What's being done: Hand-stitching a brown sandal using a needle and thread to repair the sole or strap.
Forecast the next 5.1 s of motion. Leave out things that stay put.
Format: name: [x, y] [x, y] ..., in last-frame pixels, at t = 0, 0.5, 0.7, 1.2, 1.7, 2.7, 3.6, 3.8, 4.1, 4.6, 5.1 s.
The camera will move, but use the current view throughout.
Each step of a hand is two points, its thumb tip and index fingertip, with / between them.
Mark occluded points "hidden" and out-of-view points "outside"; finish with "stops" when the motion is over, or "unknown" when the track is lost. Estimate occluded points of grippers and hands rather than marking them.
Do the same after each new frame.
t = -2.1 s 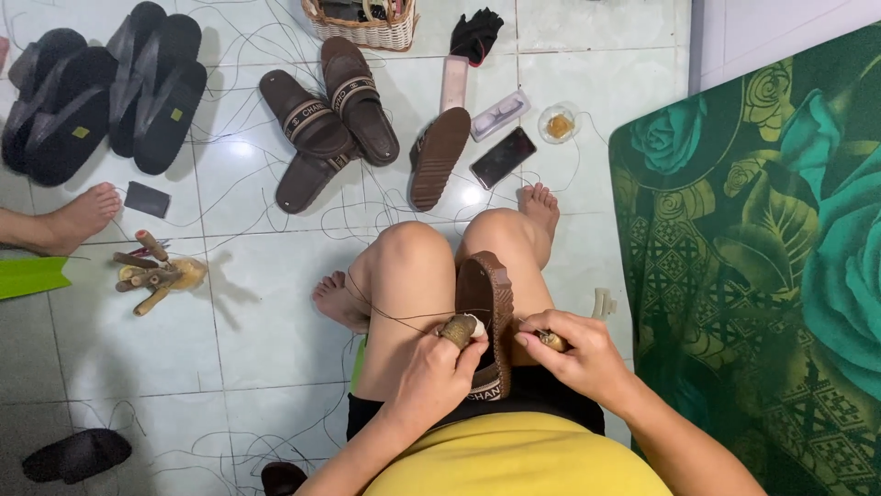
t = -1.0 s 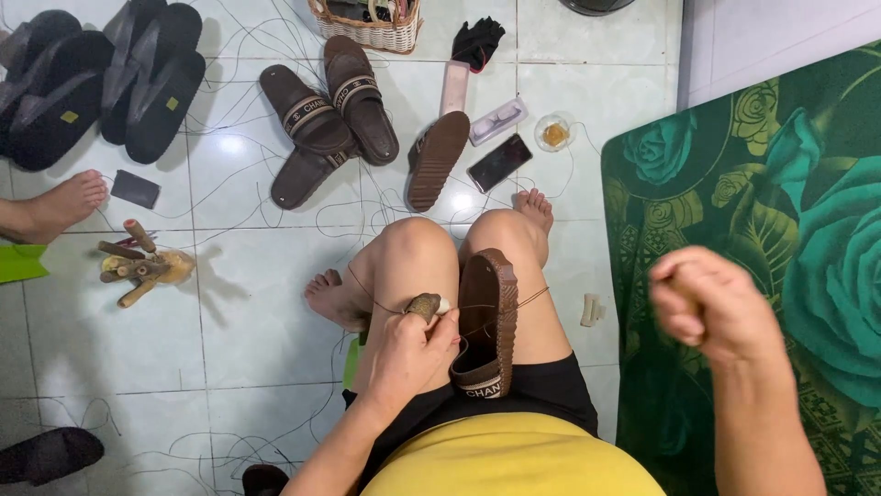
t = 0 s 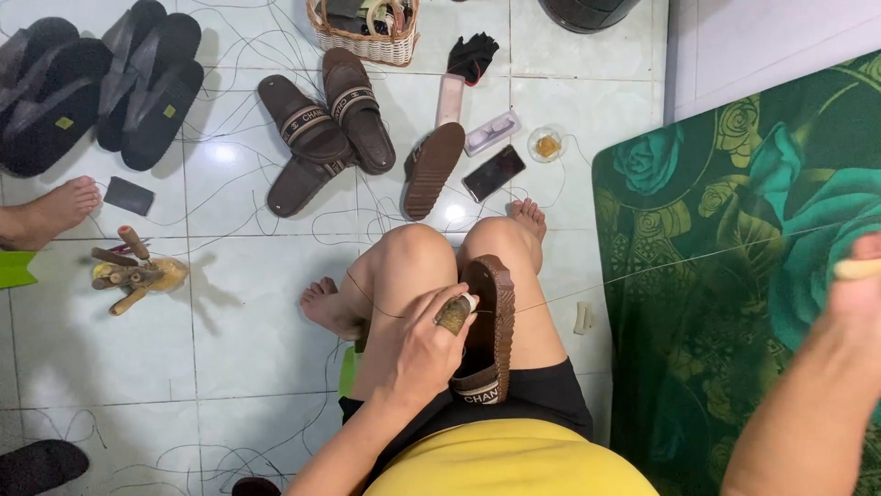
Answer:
wooden-handled stitching awl: [856, 269] [545, 317] [539, 306] [546, 319] [538, 326] [540, 312] [538, 312] [536, 310] [547, 316] [560, 333] [533, 349]
dark stitching thread: [647, 269] [462, 309] [486, 276] [418, 268] [407, 292] [407, 286] [394, 284] [395, 294] [394, 290] [413, 295] [411, 296]
left hand: [470, 315]/[472, 297] [473, 312]/[473, 313] [470, 220]/[471, 230] [499, 315]/[505, 308] [263, 242]/[253, 235] [503, 277]/[462, 260] [497, 328]/[498, 328] [483, 298]/[488, 297] [492, 310]/[489, 310] [475, 325]/[482, 315] [501, 324]/[468, 344]
right hand: outside/[877, 244] [519, 327]/[518, 328] [513, 321]/[513, 320] [517, 333]/[514, 329] [536, 330]/[512, 301] [542, 317]/[510, 297] [536, 313]/[512, 303] [535, 310]/[512, 303] [547, 318]/[516, 304] [538, 341]/[537, 316] [512, 343]/[514, 339]

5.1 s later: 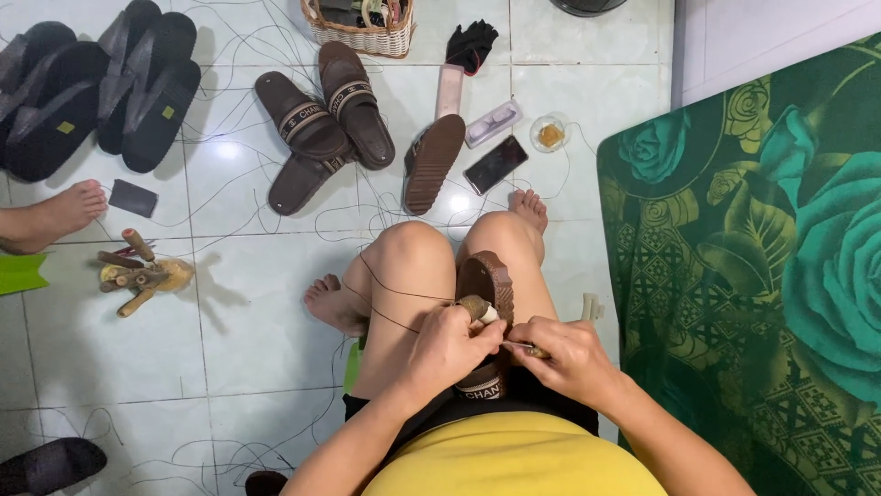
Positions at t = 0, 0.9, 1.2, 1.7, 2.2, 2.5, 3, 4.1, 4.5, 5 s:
wooden-handled stitching awl: [534, 350] [576, 311] [590, 298] [545, 298] [554, 310] [592, 318] [538, 318] [540, 304] stops
dark stitching thread: [410, 298] [641, 266] [406, 286] [492, 265] [512, 315] [412, 278] [416, 300] [409, 286] [385, 288] [386, 286]
left hand: [502, 324]/[468, 345] [463, 304]/[466, 294] [475, 310]/[475, 313] [472, 213]/[477, 223] [508, 305]/[501, 305] [276, 248]/[309, 266] [371, 256]/[356, 243] [500, 271]/[460, 275] [487, 310]/[467, 305] [493, 312]/[495, 311]
right hand: [513, 344]/[515, 340] [861, 198]/[853, 171] [555, 316]/[558, 260] [517, 307]/[513, 304] [521, 324]/[516, 319] [602, 320]/[567, 297] [535, 325]/[509, 299] [542, 310]/[513, 296] [529, 304]/[508, 294] [548, 304]/[508, 292]

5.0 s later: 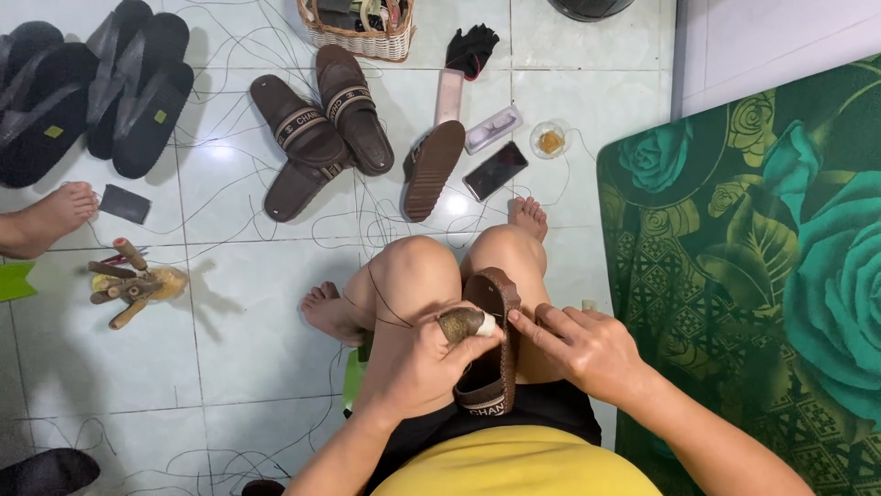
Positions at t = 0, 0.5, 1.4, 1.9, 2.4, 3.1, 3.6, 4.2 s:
wooden-handled stitching awl: [542, 324] [605, 332] [540, 377] [564, 343] [837, 284] [548, 316] [558, 319] [549, 336]
dark stitching thread: [390, 310] [524, 322] [412, 310] [409, 309] [639, 292] [482, 267] [507, 302] [398, 299]
left hand: [500, 338]/[502, 336] [497, 326]/[492, 299] [495, 341]/[470, 358] [479, 331]/[481, 356] [475, 324]/[476, 308] [476, 188]/[484, 202] [493, 285]/[498, 284] [297, 274]/[289, 273]
right hand: [553, 324]/[513, 313] [600, 344]/[564, 314] [522, 370]/[526, 365] [549, 338]/[537, 338] [767, 239]/[797, 178] [515, 323]/[515, 323] [528, 334]/[523, 331] [538, 337]/[519, 318]

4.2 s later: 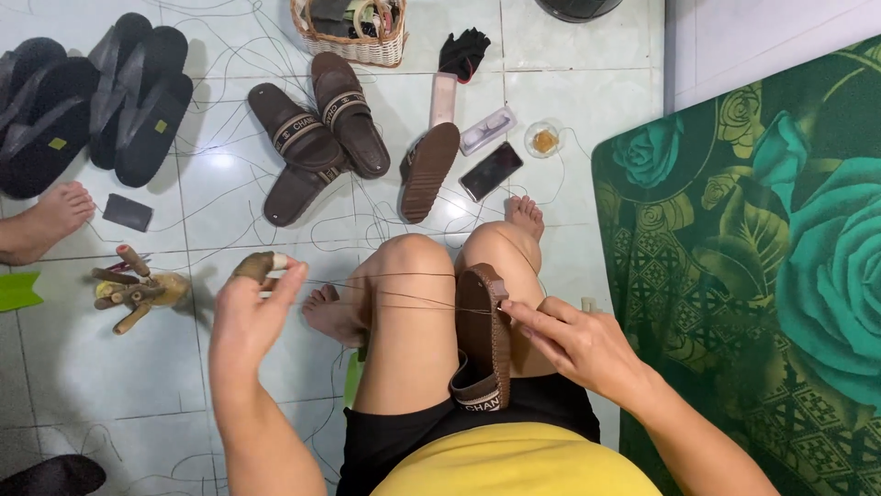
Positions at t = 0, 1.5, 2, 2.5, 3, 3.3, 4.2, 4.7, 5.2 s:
wooden-handled stitching awl: [540, 324] [535, 302] [537, 310] [601, 309] [554, 325] [529, 350] [534, 311] [536, 292] [542, 293]
dark stitching thread: [392, 293] [380, 286] [394, 274] [411, 282] [406, 291] [409, 292] [605, 272] [408, 273] [491, 243]
left hand: [292, 270]/[285, 270] [481, 316]/[453, 320] [479, 302]/[485, 298] [492, 303]/[484, 291] [480, 332]/[476, 330] [499, 325]/[488, 325] [462, 310]/[466, 296] [470, 302]/[471, 291] [438, 140]/[448, 149]
right hand: [529, 326]/[509, 308] [527, 311]/[508, 298] [534, 310]/[510, 299] [604, 325]/[558, 297] [524, 326]/[525, 318] [510, 344]/[516, 346] [845, 180]/[833, 158] [519, 306]/[513, 300] [504, 305]/[501, 306]

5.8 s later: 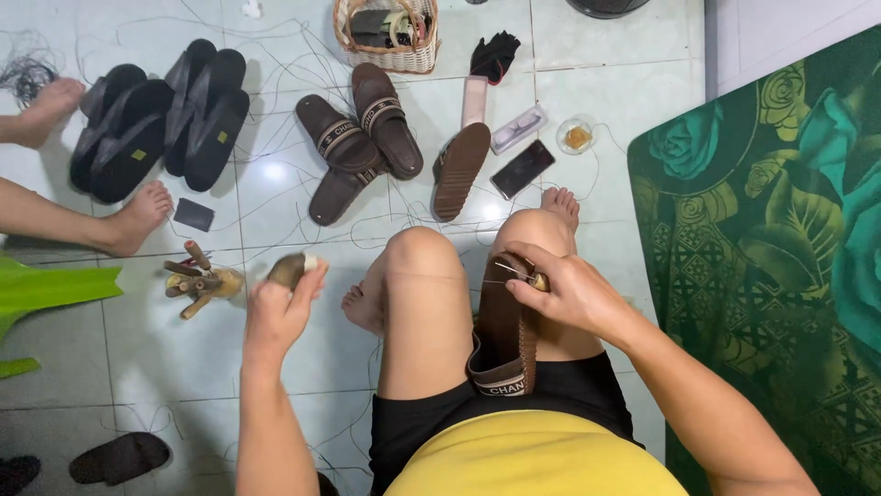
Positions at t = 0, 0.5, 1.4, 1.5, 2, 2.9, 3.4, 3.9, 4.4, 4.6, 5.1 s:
brown slide sandal: [504, 325] [511, 336] [500, 347] [500, 347] [500, 347] [433, 332] [474, 275] [501, 337] [499, 336] [501, 322] [500, 314]
wooden-handled stitching awl: [534, 280] [590, 340] [594, 353] [584, 359] [588, 350] [471, 307] [514, 268] [541, 315] [564, 349] [558, 341] [557, 333]
dark stitching thread: [410, 277] [391, 363] [411, 355] [436, 369] [425, 328] [365, 340] [381, 348] [399, 356] [397, 343] [398, 334] [398, 325]
left hand: [319, 266]/[319, 269] [242, 409]/[243, 406] [319, 396]/[320, 378] [398, 391]/[387, 361] [345, 289]/[349, 280] [325, 324]/[323, 309] [443, 336]/[447, 327] [492, 339]/[494, 328] [507, 343]/[511, 313] [514, 347]/[507, 292] [512, 330]/[506, 280]
right hand: [516, 288]/[508, 250] [569, 334]/[571, 290] [568, 370]/[544, 325] [556, 377]/[533, 334] [563, 355]/[554, 329] [457, 313]/[446, 287] [493, 268]/[492, 246] [515, 317]/[509, 289] [553, 353]/[532, 327] [547, 347]/[527, 323] [549, 338]/[524, 318]

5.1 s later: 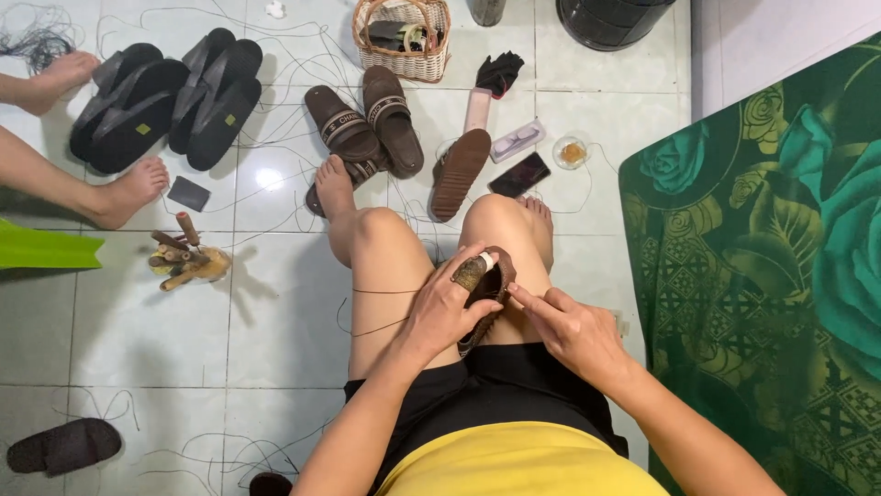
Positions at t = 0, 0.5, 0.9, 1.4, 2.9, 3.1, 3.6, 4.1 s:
wooden-handled stitching awl: [542, 304] [542, 309] [529, 299] [527, 309] [566, 318] [551, 333] [519, 326] [860, 281]
dark stitching thread: [385, 292] [386, 292] [381, 291] [376, 307] [402, 300] [400, 298] [392, 301] [608, 287]
left hand: [498, 307]/[495, 255] [498, 307]/[493, 259] [498, 305]/[490, 254] [471, 323]/[462, 322] [487, 325]/[476, 318] [500, 317]/[489, 316] [487, 308]/[490, 334] [461, 298]/[460, 277]
right hand: [535, 311]/[511, 288] [558, 320]/[512, 291] [526, 303]/[503, 286] [516, 312]/[497, 299] [544, 321]/[540, 308] [518, 333]/[517, 329] [514, 330]/[512, 326] outside

